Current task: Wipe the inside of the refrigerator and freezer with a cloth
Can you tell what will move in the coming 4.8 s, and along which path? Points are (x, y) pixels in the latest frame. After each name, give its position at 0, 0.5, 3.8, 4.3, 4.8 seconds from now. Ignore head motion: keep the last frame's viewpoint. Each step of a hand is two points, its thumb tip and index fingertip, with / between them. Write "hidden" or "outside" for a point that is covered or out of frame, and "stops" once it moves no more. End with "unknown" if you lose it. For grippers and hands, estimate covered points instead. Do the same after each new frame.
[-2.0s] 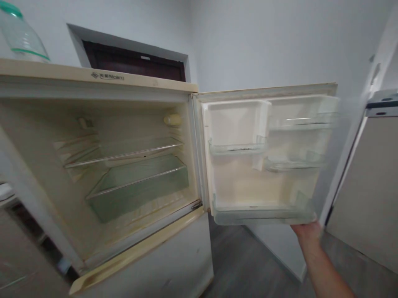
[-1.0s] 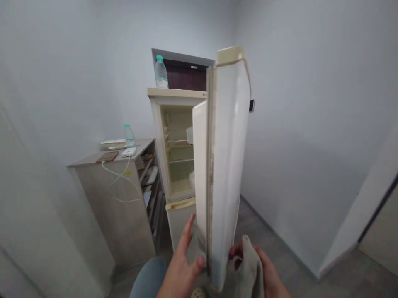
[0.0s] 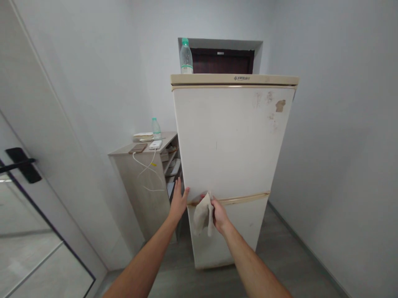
white lower freezer door: (230, 234) (226, 231) (320, 252) stops
light gray cloth: (203, 215) (225, 271) (329, 240) (247, 200) (205, 206)
left hand: (187, 187)/(181, 180) (194, 202)/(191, 204) unknown
right hand: (209, 200)/(204, 199) (237, 251)/(233, 251) (333, 244)/(334, 243) (246, 201)/(246, 200) (208, 204)/(207, 200)

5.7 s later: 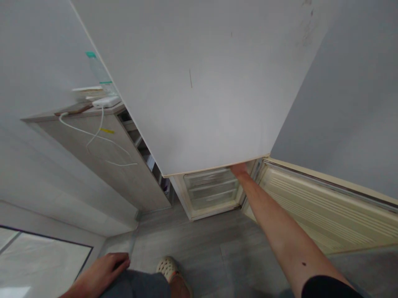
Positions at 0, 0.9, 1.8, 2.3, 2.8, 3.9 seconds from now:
light gray cloth: hidden hidden (184, 180) (232, 171) (246, 198) (264, 201)
translucent freezer drawer: (210, 178) (210, 178) (210, 178) (210, 178) (216, 178) (223, 191)
left hand: (131, 259)/(124, 274) (135, 255)/(128, 269) (135, 254)/(128, 267) (148, 246)/(146, 251) (210, 182)/(211, 182) (227, 204)/(224, 199)
right hand: (227, 159)/(227, 158) (236, 154)/(231, 154) (186, 182)/(182, 175) (236, 173)/(232, 166) (252, 194)/(249, 197) (285, 203)/(276, 197)

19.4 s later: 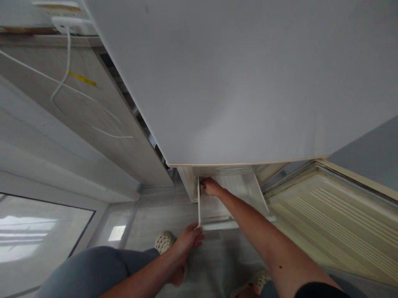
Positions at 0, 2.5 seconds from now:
light gray cloth: (202, 186) (227, 217)
right hand: (206, 189)/(201, 189) (222, 218)/(225, 218)

